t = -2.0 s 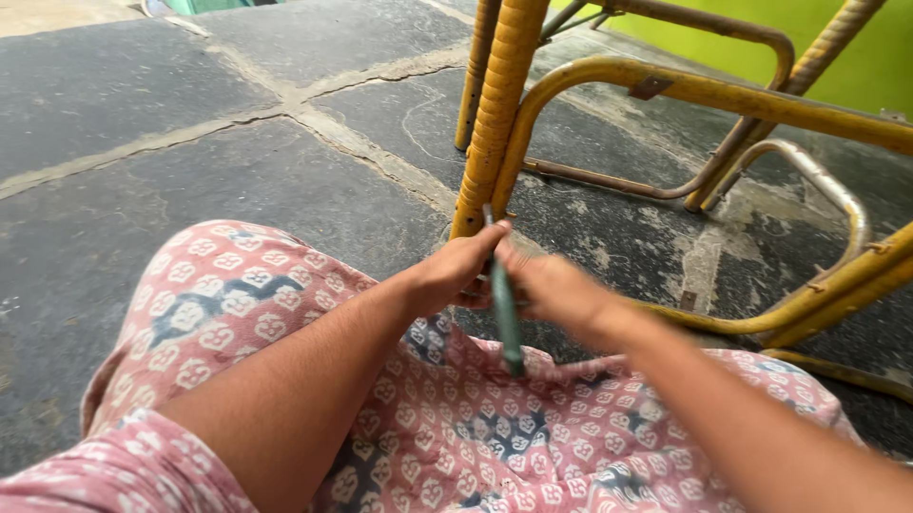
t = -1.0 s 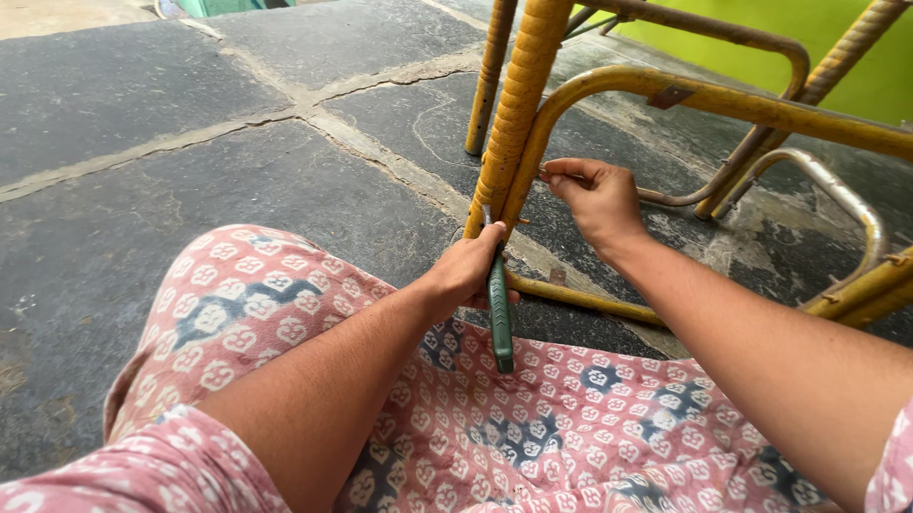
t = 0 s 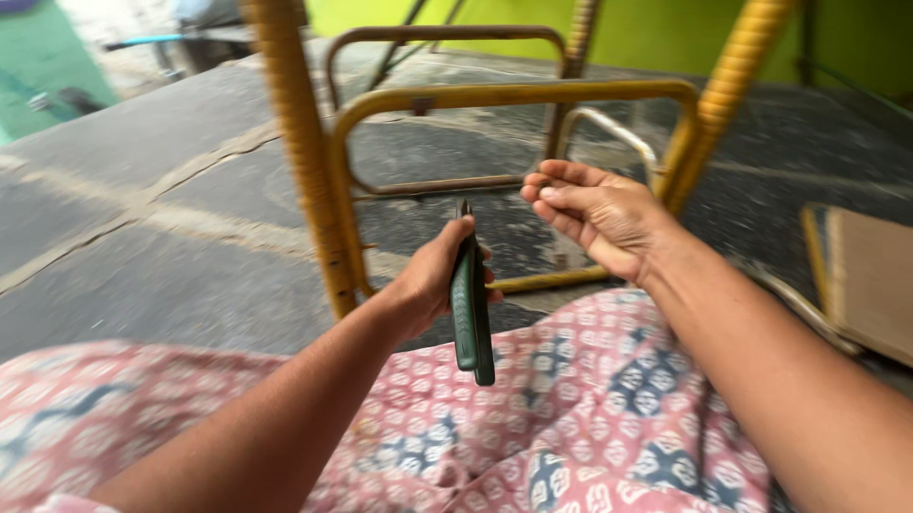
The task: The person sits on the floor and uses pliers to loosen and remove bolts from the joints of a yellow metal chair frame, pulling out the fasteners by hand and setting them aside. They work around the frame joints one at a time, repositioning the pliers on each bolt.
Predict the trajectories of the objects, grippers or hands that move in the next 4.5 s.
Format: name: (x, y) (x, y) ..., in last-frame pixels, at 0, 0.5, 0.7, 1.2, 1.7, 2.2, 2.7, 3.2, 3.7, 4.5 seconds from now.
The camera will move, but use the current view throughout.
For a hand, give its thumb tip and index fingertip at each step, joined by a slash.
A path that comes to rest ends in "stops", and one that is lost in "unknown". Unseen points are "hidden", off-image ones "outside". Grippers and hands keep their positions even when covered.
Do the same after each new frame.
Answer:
green-handled pliers: (469, 292) (462, 328) (414, 365) (393, 377) (390, 383) (390, 383) (390, 383) (390, 383) (438, 369) (358, 265)
small metal nut: (545, 187) (481, 212) (460, 220) (415, 238) hidden hidden hidden hidden hidden hidden
left hand: (467, 215)/(486, 256) (469, 266)/(468, 304) (441, 310)/(438, 338) (397, 354)/(382, 360) (286, 208)/(293, 212) (291, 210)/(300, 209) (293, 211)/(299, 206) (289, 231)/(288, 211) (288, 254)/(288, 236) (304, 281)/(326, 240)
right hand: (550, 191)/(544, 171) (569, 257)/(560, 254) (500, 290)/(488, 290) (410, 225)/(396, 217) (361, 194)/(360, 209) (357, 201)/(361, 211) (348, 187)/(356, 213) (354, 318)/(431, 308) (411, 348)/(429, 349) (344, 254)/(357, 241)

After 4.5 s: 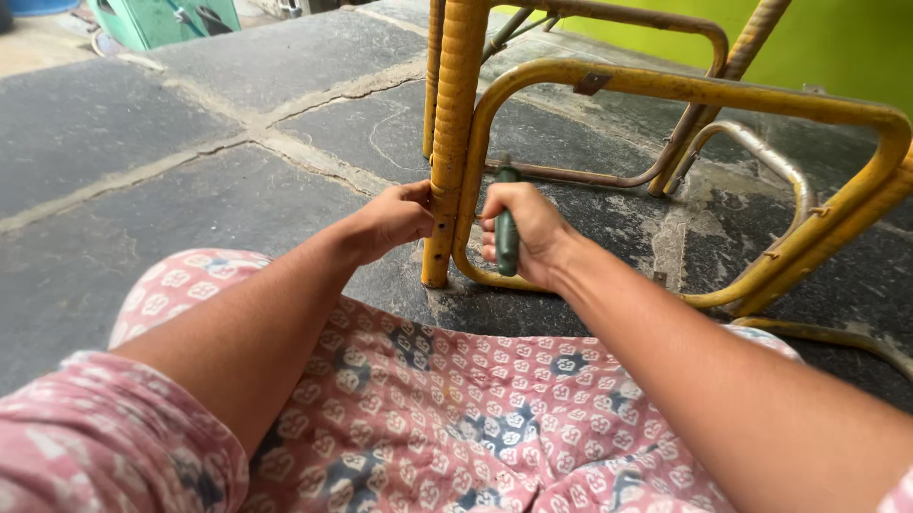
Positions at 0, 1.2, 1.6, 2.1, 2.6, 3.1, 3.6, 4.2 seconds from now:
green-handled pliers: (506, 221) (537, 213) (500, 231) (490, 241) (517, 247) (519, 287) (560, 196) (488, 220)
long metal bolt: (485, 167) hidden hidden hidden hidden hidden hidden (429, 154)
left hand: (432, 226)/(456, 192) (441, 168)/(427, 148) (442, 170)/(431, 148) (444, 167)/(438, 149) (431, 138)/(434, 152) (428, 135)/(432, 153) (432, 142)/(432, 155) (438, 162)/(442, 164)
right hand: (489, 208)/(500, 198) (518, 199)/(528, 199) (500, 196)/(504, 195) (476, 227)/(482, 217) (506, 226)/(515, 222) (500, 292)/(508, 274) (538, 182)/(548, 183) (470, 199)/(474, 197)

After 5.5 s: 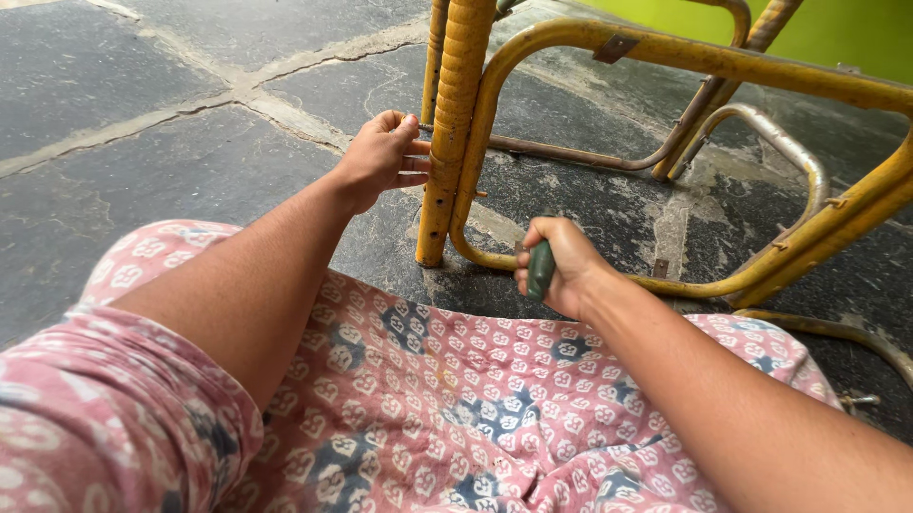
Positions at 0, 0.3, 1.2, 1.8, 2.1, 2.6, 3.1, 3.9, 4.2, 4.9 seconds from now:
green-handled pliers: (541, 265) (558, 289) (563, 317) stops
long metal bolt: (425, 128) (410, 121) (495, 169) (535, 203) (556, 220) (536, 221) (543, 183) (552, 197) (558, 196) (567, 197)
left hand: (413, 118)/(420, 131) (389, 106)/(401, 122) (467, 147)/(481, 154) (568, 222)/(529, 247) (516, 161)/(513, 146) (535, 185)/(503, 239) (533, 195)/(525, 230) (537, 190)/(530, 217) (545, 184)/(531, 210) (554, 182)/(532, 205)
right hand: (525, 244)/(530, 240) (536, 293)/(557, 262) (566, 161)/(540, 175) (580, 229)/(566, 222) (598, 236)/(586, 223) (564, 232)/(552, 218) (586, 207)/(576, 184) (599, 202)/(598, 168) (600, 198)/(599, 173) (607, 207)/(610, 173)

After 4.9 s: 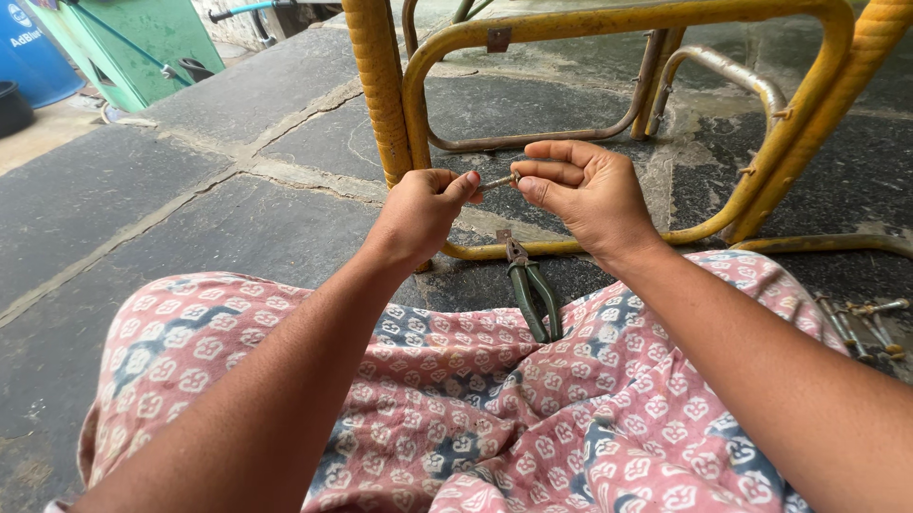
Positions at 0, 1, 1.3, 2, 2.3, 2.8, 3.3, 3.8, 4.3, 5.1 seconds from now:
long metal bolt: (494, 184) (503, 179) (514, 174) (521, 172) (520, 178) (509, 170) (524, 190) (511, 183) (509, 192) (514, 185)
small metal nut: (515, 178) (524, 171) (534, 168) (545, 167) (542, 175) (532, 163) (554, 184) (533, 176) (528, 191) (536, 182)
left hand: (477, 174)/(472, 199) (484, 167)/(489, 201) (496, 160)/(494, 192) (507, 154)/(502, 184) (504, 164)/(496, 189) (486, 151)/(496, 197) (515, 169)/(512, 201) (498, 164)/(502, 208) (493, 174)/(486, 196) (496, 165)/(494, 204)
right hand: (526, 183)/(525, 153) (534, 176)/(538, 138) (543, 172)/(539, 143) (547, 143)/(545, 186) (542, 148)/(548, 191) (537, 171)/(522, 158) (562, 141)/(544, 193) (535, 179)/(530, 176) (526, 166)/(518, 197) (532, 162)/(543, 202)

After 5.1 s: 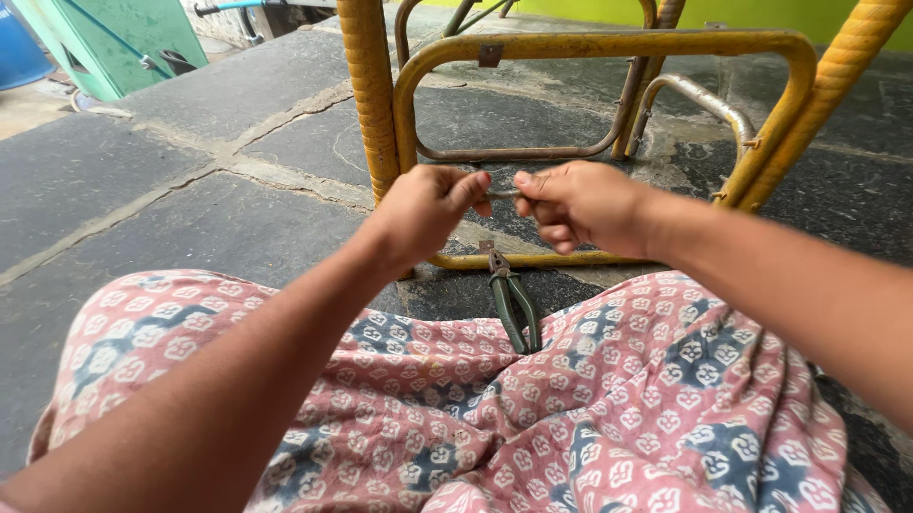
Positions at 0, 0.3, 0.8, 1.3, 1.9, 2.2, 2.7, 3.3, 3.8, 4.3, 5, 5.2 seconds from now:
long metal bolt: (501, 194) (497, 188) (508, 195) (506, 172) (562, 171) (608, 174) (664, 174) (885, 278) (866, 370) hidden hidden hidden
small metal nut: (522, 192) (518, 179) (525, 187) (519, 169) (586, 169) (624, 169) hidden hidden hidden hidden hidden hidden
left hand: (484, 173)/(480, 211) (476, 174)/(479, 222) (489, 185)/(505, 225) (494, 171)/(491, 208) (548, 159)/(553, 208) (584, 158)/(592, 204) (655, 168)/(629, 188) (831, 216)/(811, 168) (808, 229)/(811, 197) (706, 235)/(718, 191) (432, 218)/(425, 189) (374, 232)/(368, 202)
right hand: (519, 172)/(528, 212) (529, 145)/(525, 186) (532, 203)/(517, 176) (524, 162)/(522, 196) (583, 163)/(576, 175) (636, 155)/(615, 191) (676, 148)/(682, 190) outside (904, 402)/(910, 380) (766, 173)/(758, 164) (547, 237)/(544, 232) (535, 243)/(532, 243)

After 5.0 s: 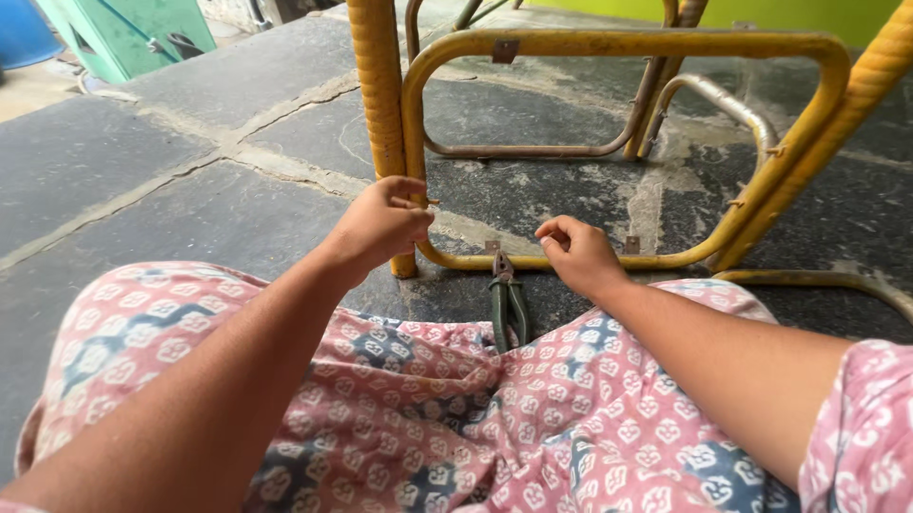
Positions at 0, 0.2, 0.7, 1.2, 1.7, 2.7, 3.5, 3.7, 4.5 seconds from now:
green-handled pliers: (506, 301) (506, 301) (506, 301) (506, 301) (506, 301) (497, 297) (499, 270) (465, 256) (445, 256)
left hand: (433, 218)/(426, 188) (373, 230)/(368, 200) (365, 197)/(374, 194) (375, 204)/(376, 189) (391, 199)/(391, 181) (392, 202)/(389, 184) (416, 245)/(400, 250) (460, 229)/(466, 266) (453, 221)/(468, 266)
right hand: (548, 239)/(545, 234) (536, 245)/(533, 244) (499, 278)/(504, 284) (482, 248)/(493, 243) (436, 64)/(426, 86) (481, 314)/(517, 277) (494, 278)/(499, 282) (467, 273)/(474, 268) (452, 271)/(458, 280)

